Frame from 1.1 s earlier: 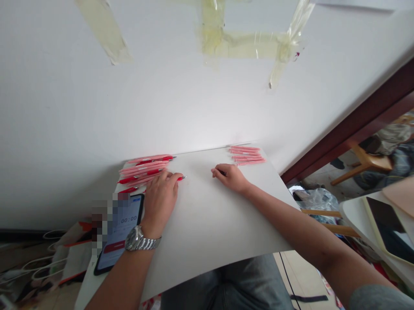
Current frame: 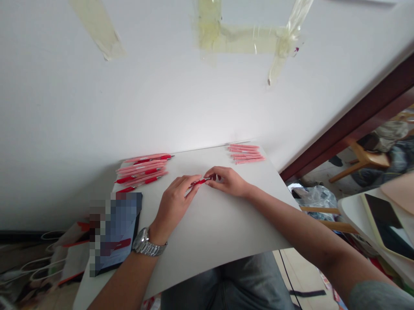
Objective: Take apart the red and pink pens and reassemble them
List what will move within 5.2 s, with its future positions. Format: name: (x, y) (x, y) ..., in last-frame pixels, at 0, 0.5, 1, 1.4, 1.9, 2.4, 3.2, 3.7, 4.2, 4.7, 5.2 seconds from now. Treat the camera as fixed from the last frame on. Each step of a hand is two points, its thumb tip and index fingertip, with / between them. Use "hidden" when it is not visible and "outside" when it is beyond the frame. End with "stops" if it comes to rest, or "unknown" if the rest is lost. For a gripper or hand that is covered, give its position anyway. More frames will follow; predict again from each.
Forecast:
red pen with clear barrel: (197, 183) (197, 183) (198, 176) (199, 176) (200, 176) (208, 177) (205, 177) (204, 179) stops
left hand: (199, 186)/(202, 178) (199, 185)/(201, 179) (193, 180)/(195, 176) (195, 181)/(197, 179) (198, 181)/(198, 182) (201, 182)/(202, 182) (192, 175)/(195, 174) (191, 174)/(194, 172) (193, 176)/(195, 172) (192, 175)/(195, 172) (188, 175)/(194, 169)
right hand: (207, 184)/(206, 180) (207, 180)/(207, 180) (212, 170)/(213, 172) (213, 168)/(213, 171) (210, 171)/(210, 174) (210, 170)/(212, 174) (206, 180)/(206, 179) (205, 183)/(204, 181) (205, 183)/(204, 182) (204, 181)/(203, 184) (204, 181)/(201, 189)

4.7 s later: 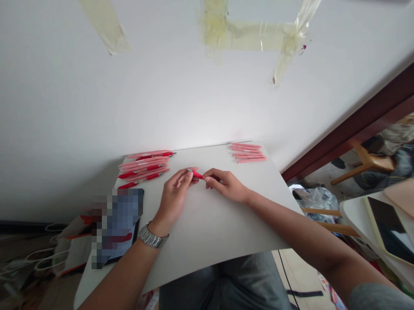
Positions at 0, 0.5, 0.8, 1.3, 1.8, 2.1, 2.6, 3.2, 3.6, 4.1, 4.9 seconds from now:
left hand: (193, 173)/(197, 170) (190, 172)/(195, 167) (193, 174)/(198, 170) (193, 175)/(198, 171) (193, 175)/(197, 172) (192, 174)/(196, 170) (196, 177)/(200, 173) (196, 177)/(199, 172) (197, 178)/(198, 173) (199, 178)/(199, 175) (201, 178)/(200, 175)
right hand: (205, 179)/(204, 182) (205, 179)/(202, 187) (205, 179)/(210, 191) (205, 180)/(204, 188) (204, 182)/(205, 185) (205, 180)/(204, 184) (205, 181)/(205, 184) (205, 181)/(203, 179) (206, 181)/(205, 180) (208, 177)/(202, 177) (206, 182)/(205, 176)

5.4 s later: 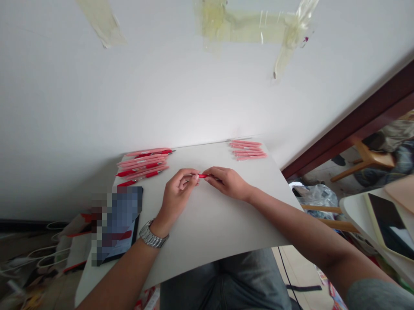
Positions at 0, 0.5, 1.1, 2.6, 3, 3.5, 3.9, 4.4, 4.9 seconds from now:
left hand: (200, 176)/(198, 174) (199, 175)/(197, 176) (200, 176)/(200, 173) (188, 177)/(190, 173) (186, 178)/(187, 176) (186, 179)/(187, 175) (188, 175)/(189, 169) (197, 177)/(199, 175) (193, 175)/(194, 173)

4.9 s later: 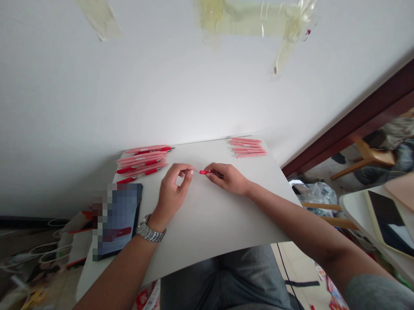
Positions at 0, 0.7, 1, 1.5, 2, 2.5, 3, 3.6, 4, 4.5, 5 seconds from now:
small pen spring: (193, 171) (187, 167) (186, 167) (182, 168) (182, 171) (184, 169) (186, 172) stops
left hand: (192, 172)/(194, 170) (185, 168)/(182, 167) (188, 169)/(183, 165) (182, 168)/(182, 166) (181, 168)/(183, 165) (182, 170)/(183, 170) (183, 172)/(185, 173) (183, 172)/(185, 172) (185, 170)/(187, 167) (197, 176)/(198, 172) (197, 175)/(198, 173)

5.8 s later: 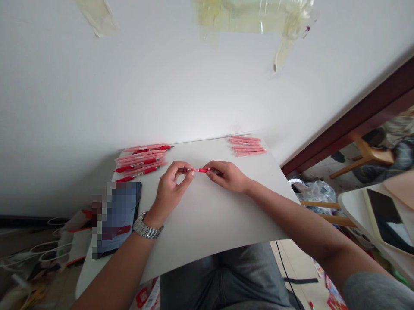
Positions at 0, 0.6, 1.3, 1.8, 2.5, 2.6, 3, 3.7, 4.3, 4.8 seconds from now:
red ink refill: (195, 170) (186, 166) (176, 171) (178, 178) stops
left hand: (194, 173)/(191, 170) (177, 164)/(171, 162) (174, 162)/(167, 161) (179, 168)/(176, 168) (179, 169)/(177, 169) (178, 169)/(177, 168) (181, 166)/(181, 165) (197, 175)/(197, 170) (196, 174)/(196, 172) (194, 173)/(194, 170)

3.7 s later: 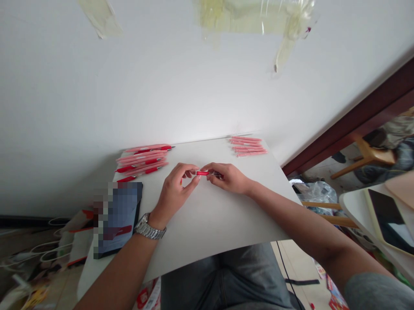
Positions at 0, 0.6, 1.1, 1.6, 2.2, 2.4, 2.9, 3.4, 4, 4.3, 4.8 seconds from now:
red rubber pen grip: (201, 173) (200, 173) (198, 171) (193, 168) (192, 169) (191, 169) (192, 171) stops
left hand: (198, 175)/(198, 171) (197, 175)/(197, 172) (195, 173)/(195, 170) (190, 171)/(189, 167) (190, 171)/(190, 167) (189, 171)/(191, 167) (190, 172)/(194, 168) (191, 173)/(194, 167) (192, 174)/(194, 167) (191, 172)/(192, 166) (199, 176)/(200, 170)
right hand: (210, 178)/(202, 173) (209, 177)/(204, 172) (209, 175)/(207, 172) (212, 173)/(210, 171) (212, 171)/(210, 170) (212, 172)/(211, 170) (212, 172)/(210, 170) (212, 173)/(210, 170) (212, 172)/(210, 170) (212, 172)/(210, 170) (210, 177)/(206, 173)

